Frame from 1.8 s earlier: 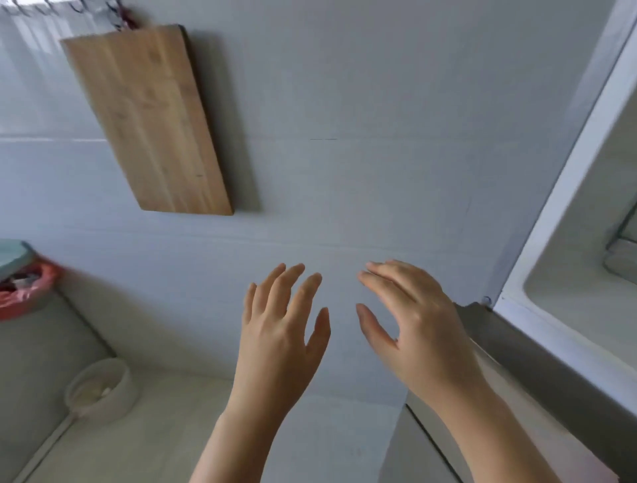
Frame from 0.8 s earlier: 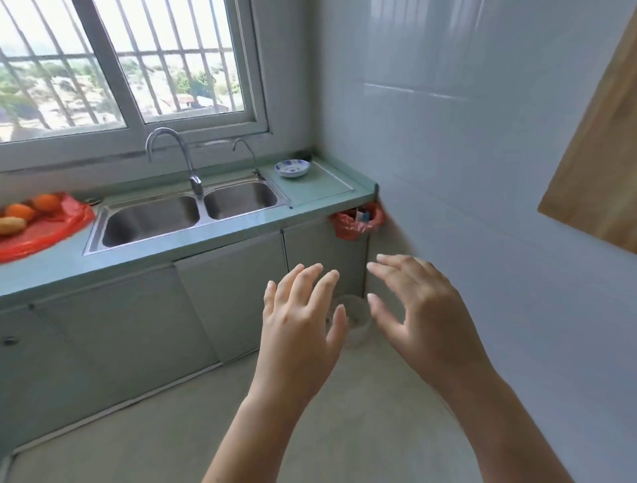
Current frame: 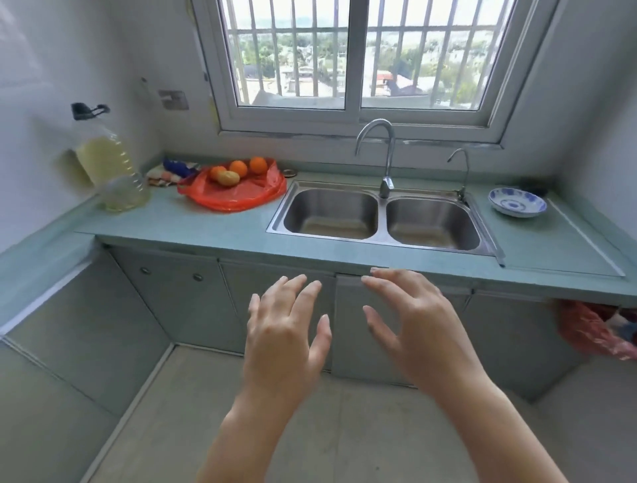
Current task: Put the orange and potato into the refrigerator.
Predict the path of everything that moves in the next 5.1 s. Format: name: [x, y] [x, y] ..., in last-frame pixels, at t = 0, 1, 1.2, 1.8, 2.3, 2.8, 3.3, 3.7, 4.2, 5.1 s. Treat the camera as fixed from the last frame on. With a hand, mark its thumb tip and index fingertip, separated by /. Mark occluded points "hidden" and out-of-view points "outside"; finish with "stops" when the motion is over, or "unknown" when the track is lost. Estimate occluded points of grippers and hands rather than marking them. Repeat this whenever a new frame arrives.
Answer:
orange with green stem: [217, 173] [217, 173] [217, 173] [217, 173] [217, 173] [219, 172] [219, 172] [207, 153] [200, 138] [313, 188]
potato: [228, 178] [228, 178] [228, 178] [228, 178] [228, 178] [225, 180] [229, 179] [231, 163] [227, 148] [329, 222]
left hand: [323, 317]/[316, 285] [194, 178]/[194, 172] [194, 163]/[194, 159] [188, 154]/[192, 156] [208, 164]/[209, 161] [218, 174]/[217, 166] [221, 174]/[218, 165] [211, 156]/[207, 145] [201, 145]/[203, 132] [299, 194]/[329, 176]
right hand: [368, 306]/[367, 280] [215, 169]/[216, 161] [214, 154]/[215, 148] [209, 155]/[212, 149] [220, 167]/[223, 162] [219, 178]/[226, 171] [220, 178]/[229, 170] [221, 164]/[232, 153] [212, 148]/[228, 136] [303, 208]/[343, 206]

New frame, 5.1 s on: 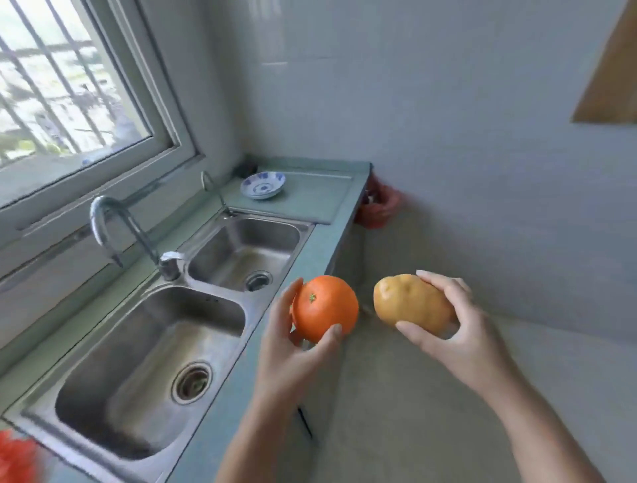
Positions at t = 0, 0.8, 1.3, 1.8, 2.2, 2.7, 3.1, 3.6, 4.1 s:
orange with green stem: [324, 309] outside outside outside outside outside hidden hidden hidden
potato: [413, 304] outside outside outside outside hidden hidden hidden hidden
left hand: [345, 335]/[310, 278] outside outside outside outside outside unknown
right hand: [402, 330]/[411, 272] outside outside outside unknown

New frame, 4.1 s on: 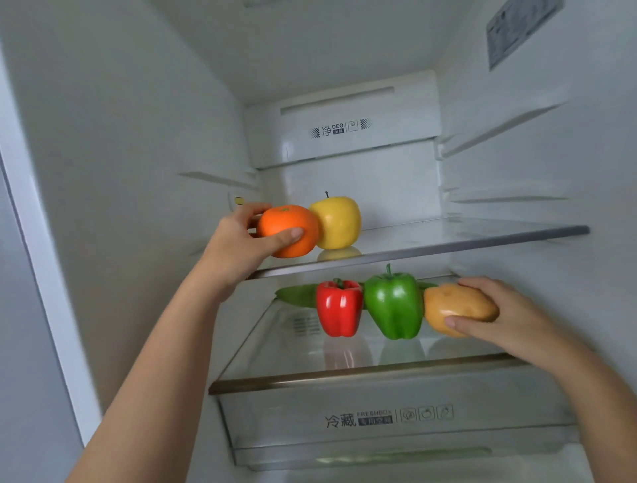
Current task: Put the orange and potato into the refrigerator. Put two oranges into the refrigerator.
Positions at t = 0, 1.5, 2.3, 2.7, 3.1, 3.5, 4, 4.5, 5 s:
orange with green stem: [289, 231] [317, 232] [317, 232] hidden hidden hidden hidden hidden hidden
left hand: [298, 228]/[276, 201] [326, 281]/[305, 231] outside unknown
right hand: [443, 325]/[449, 283] [429, 326]/[432, 286] outside unknown

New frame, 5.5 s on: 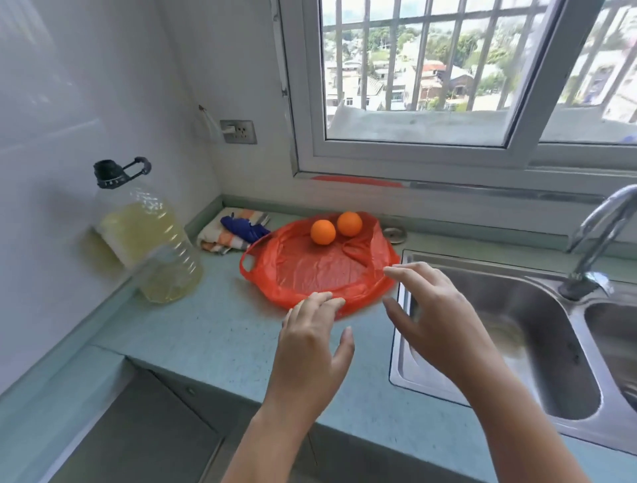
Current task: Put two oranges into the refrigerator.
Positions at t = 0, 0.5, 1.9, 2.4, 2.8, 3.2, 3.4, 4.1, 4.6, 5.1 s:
round orange: [322, 232] [322, 232] [324, 231] [316, 231] [310, 216] [330, 215] [362, 239] outside hidden hidden
round orange: [349, 224] [349, 224] [344, 224] [343, 225] [355, 219] [385, 231] [420, 263] outside hidden hidden
left hand: [349, 326]/[342, 299] [300, 241]/[303, 235] [331, 235]/[324, 217] [324, 234]/[313, 216] [318, 223]/[306, 200] [336, 225]/[332, 198] [366, 254]/[367, 220] outside unknown
right hand: [385, 296]/[385, 272] [336, 243]/[341, 228] [338, 229]/[347, 210] [336, 230]/[347, 209] [343, 227]/[360, 200] [366, 242]/[390, 207] [395, 269]/[430, 237] outside unknown

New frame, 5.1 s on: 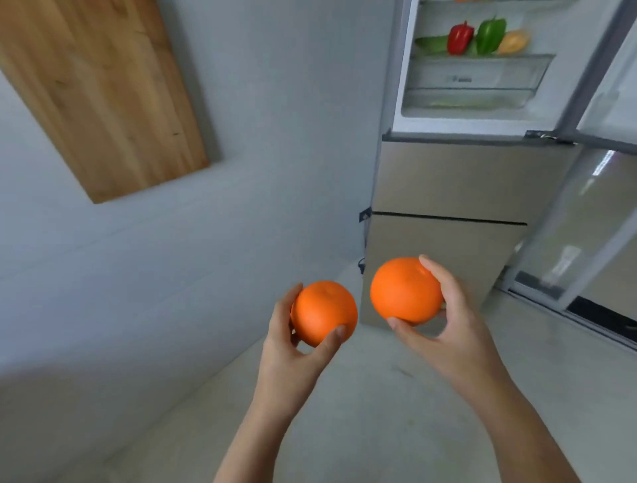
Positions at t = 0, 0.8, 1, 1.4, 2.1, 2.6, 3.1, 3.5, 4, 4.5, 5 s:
round orange: [324, 314] [447, 170] [482, 145] [471, 107] outside outside outside stops
round orange: [407, 291] [495, 168] [520, 144] [507, 107] outside outside outside stops
left hand: [345, 329]/[308, 285] [460, 173]/[439, 152] [496, 150]/[471, 131] [481, 111]/[464, 98] outside outside outside outside outside [482, 47]/[479, 35] [512, 95]/[512, 87]
right hand: [389, 322]/[417, 258] [479, 181]/[510, 144] [502, 158]/[533, 122] [491, 122]/[518, 86] outside outside outside outside outside [501, 41]/[506, 34] [531, 97]/[539, 92]

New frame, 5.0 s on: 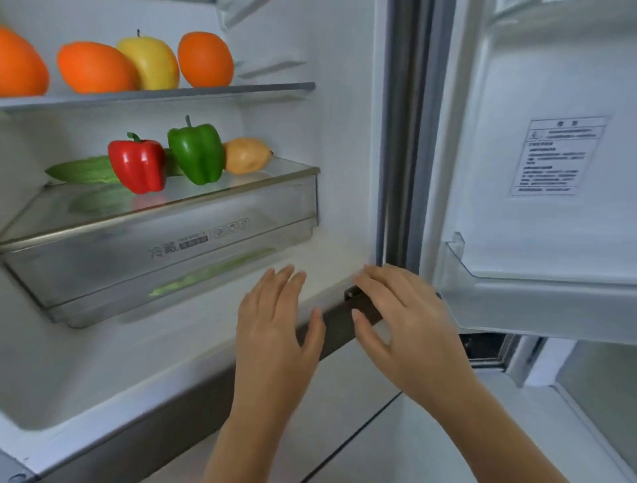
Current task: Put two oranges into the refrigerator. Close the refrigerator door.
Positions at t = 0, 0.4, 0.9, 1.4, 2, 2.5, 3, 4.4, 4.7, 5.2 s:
refrigerator door: [542, 164] [542, 164] [542, 164] [542, 164] [493, 147] [526, 169] [478, 165] [321, 167] [279, 156] [230, 168]
left hand: [314, 307]/[298, 273] [608, 456]/[557, 379] outside outside outside unknown
right hand: [357, 305]/[358, 277] outside outside outside outside unknown

